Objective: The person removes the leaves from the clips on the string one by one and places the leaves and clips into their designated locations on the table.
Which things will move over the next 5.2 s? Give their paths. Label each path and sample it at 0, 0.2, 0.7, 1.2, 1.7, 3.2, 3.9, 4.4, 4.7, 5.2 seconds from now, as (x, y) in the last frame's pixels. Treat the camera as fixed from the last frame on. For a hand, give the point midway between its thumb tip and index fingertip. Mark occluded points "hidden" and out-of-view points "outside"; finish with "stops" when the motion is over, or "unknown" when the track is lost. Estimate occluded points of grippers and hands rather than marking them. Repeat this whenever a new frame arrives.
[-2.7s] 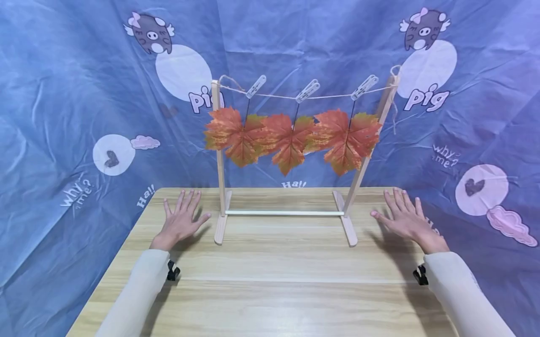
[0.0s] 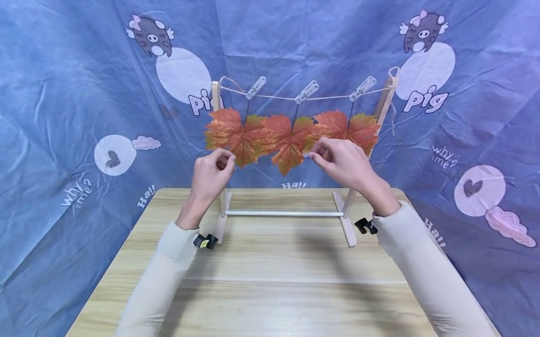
orange maple leaf: (241, 138) (241, 138) (241, 138) (241, 138) (241, 138) (246, 141) (245, 142) (241, 147) (239, 151) (234, 158)
white plastic clip: (256, 88) (256, 88) (256, 88) (256, 88) (256, 88) (251, 93) (256, 88) (263, 80) (269, 79) (276, 91)
left hand: (238, 157) (240, 152) (243, 142) (244, 128) (245, 109) (253, 101) (248, 99) (246, 101) (243, 105) (237, 111)
right hand: (318, 155) (310, 148) (295, 134) (282, 116) (274, 90) (260, 79) (266, 74) (272, 69) (278, 70) (285, 83)

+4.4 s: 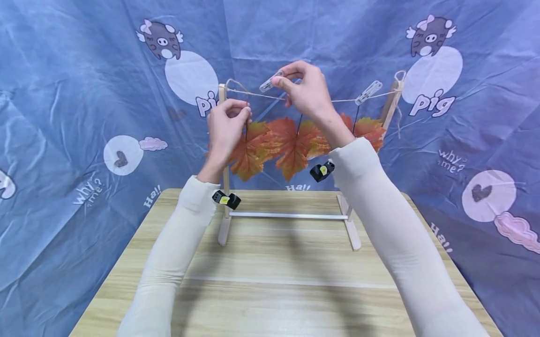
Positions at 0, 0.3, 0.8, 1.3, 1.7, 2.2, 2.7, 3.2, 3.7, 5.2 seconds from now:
orange maple leaf: (248, 149) (246, 153) (241, 159) (239, 167) (238, 175) (240, 186) (244, 194) (249, 201) (253, 210) (265, 233)
white plastic clip: (270, 83) (276, 83) (283, 94) (304, 105) (321, 119) (338, 134) (356, 147) (368, 161) (377, 174) (383, 197)
left hand: (253, 104) (250, 107) (244, 114) (240, 125) (236, 134) (233, 146) (236, 155) (237, 166) (239, 176) (246, 206)
right hand: (279, 73) (285, 73) (291, 87) (313, 101) (330, 118) (349, 132) (365, 148) (378, 162) (385, 177) (390, 201)

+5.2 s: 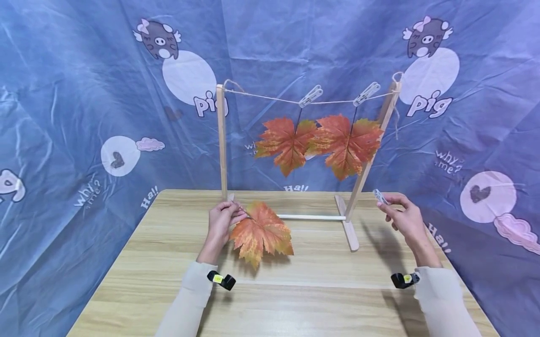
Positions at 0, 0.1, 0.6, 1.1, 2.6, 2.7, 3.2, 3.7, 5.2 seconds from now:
orange maple leaf: (262, 233) (263, 235) (266, 240) (267, 246) (268, 251) stops
white plastic clip: (381, 198) (380, 198) (375, 203) (368, 206) (363, 212) stops
left hand: (243, 206) (244, 208) (248, 218) (250, 224) (249, 231) (249, 230) (247, 229) (249, 217) (265, 176)
right hand: (388, 202) (387, 203) (382, 209) (377, 212) (373, 218) (373, 217) (376, 213) (382, 198) (369, 165)

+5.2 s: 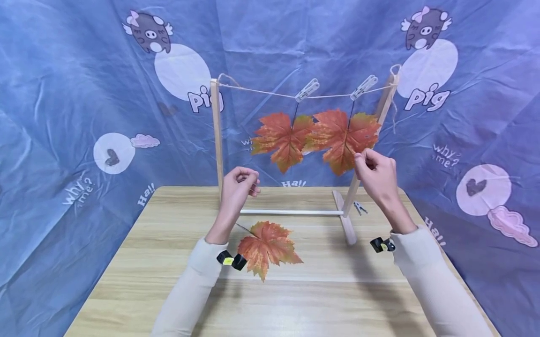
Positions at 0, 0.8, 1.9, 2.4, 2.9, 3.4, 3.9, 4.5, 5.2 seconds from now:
orange maple leaf: (287, 140) (287, 140) (287, 140) (287, 140) (292, 142) (292, 144) (293, 146) (289, 148) (282, 150)
white plastic clip: (308, 90) (308, 90) (308, 90) (308, 91) (306, 93) (307, 93) (307, 93) (310, 85) (318, 85)
left hand: (261, 174) (277, 151) (296, 110) (299, 103) (305, 103) (306, 104) (306, 102) (302, 101) (291, 104)
right hand: (367, 161) (346, 142) (332, 82) (318, 75) (314, 83) (316, 83) (318, 84) (320, 74) (326, 76)

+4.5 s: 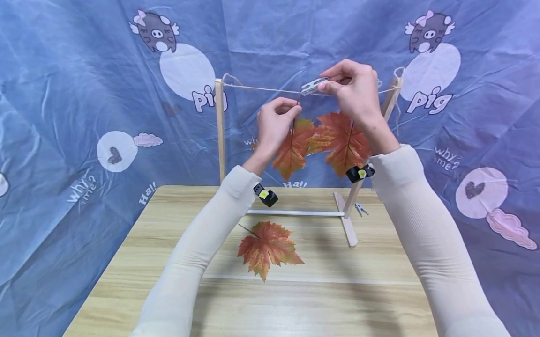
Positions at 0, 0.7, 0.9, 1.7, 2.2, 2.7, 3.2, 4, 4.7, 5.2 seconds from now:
orange maple leaf: (293, 148) (285, 150) (283, 154) (280, 169) (277, 177) (276, 186) (274, 195) (271, 215) (271, 232) (272, 239)
white plastic clip: (314, 86) (320, 85) (322, 87) (332, 109) (341, 118) (349, 131) (355, 141) (364, 154) (371, 162) (376, 174)
left hand: (306, 102) (295, 105) (292, 108) (281, 124) (275, 133) (272, 144) (269, 154) (264, 179) (263, 197) (264, 206)
right hand: (325, 76) (330, 77) (334, 82) (343, 105) (353, 115) (361, 129) (367, 138) (375, 154) (380, 165) (386, 174)

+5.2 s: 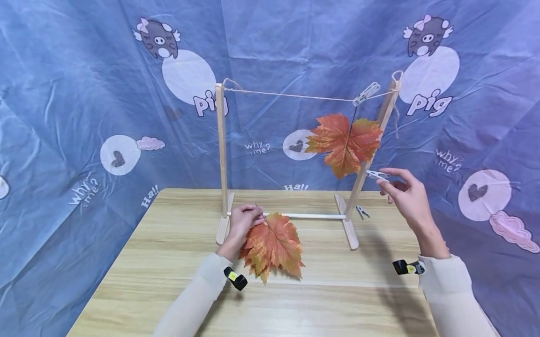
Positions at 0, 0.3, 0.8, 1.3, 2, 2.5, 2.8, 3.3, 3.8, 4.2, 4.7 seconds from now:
orange maple leaf: (273, 243) (274, 247) (274, 253) stops
white plastic clip: (377, 176) (379, 183) (381, 197) (382, 209) (384, 217) stops
left hand: (265, 210) (265, 214) (265, 220) (265, 223) (265, 228) (263, 231) (263, 229) (257, 222) (248, 206) (249, 193) (255, 180)
right hand: (387, 176) (389, 185) (389, 200) (390, 214) (393, 222) (393, 223) (392, 222) (394, 219) (395, 204) (390, 190) (388, 173)

